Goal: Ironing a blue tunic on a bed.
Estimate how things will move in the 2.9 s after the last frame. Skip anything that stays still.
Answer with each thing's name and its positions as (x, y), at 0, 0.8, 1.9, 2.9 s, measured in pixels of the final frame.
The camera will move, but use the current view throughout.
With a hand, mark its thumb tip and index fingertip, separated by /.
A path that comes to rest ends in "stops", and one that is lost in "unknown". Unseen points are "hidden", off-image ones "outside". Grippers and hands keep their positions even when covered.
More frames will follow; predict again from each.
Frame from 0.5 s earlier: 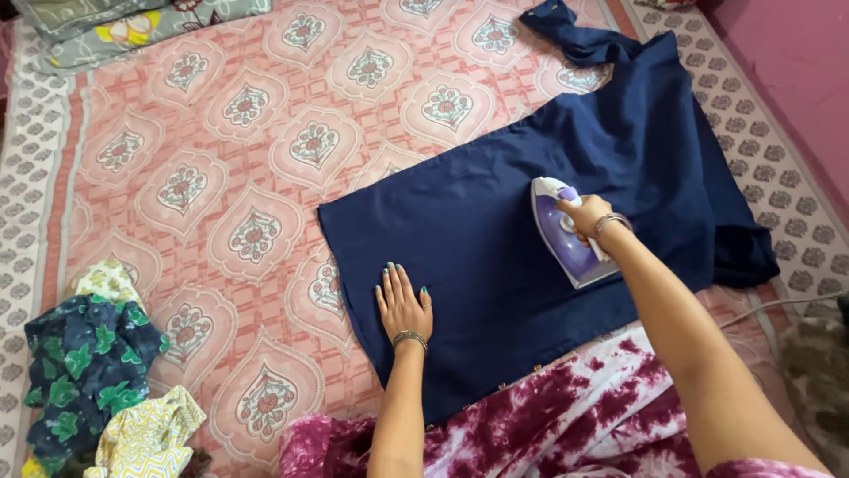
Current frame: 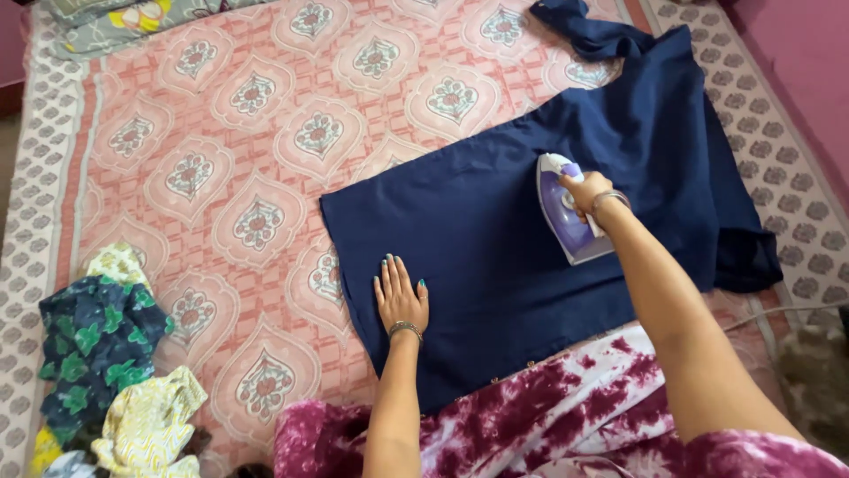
purple and white iron: (573, 210) (623, 264) (549, 282) (443, 304)
left hand: (421, 283)/(395, 258) (417, 321)/(380, 310) (414, 329)/(376, 317) (262, 355)/(257, 350)
right hand: (562, 181)/(571, 200) (608, 263)/(608, 243) (534, 291)/(545, 271) (424, 312)/(438, 291)

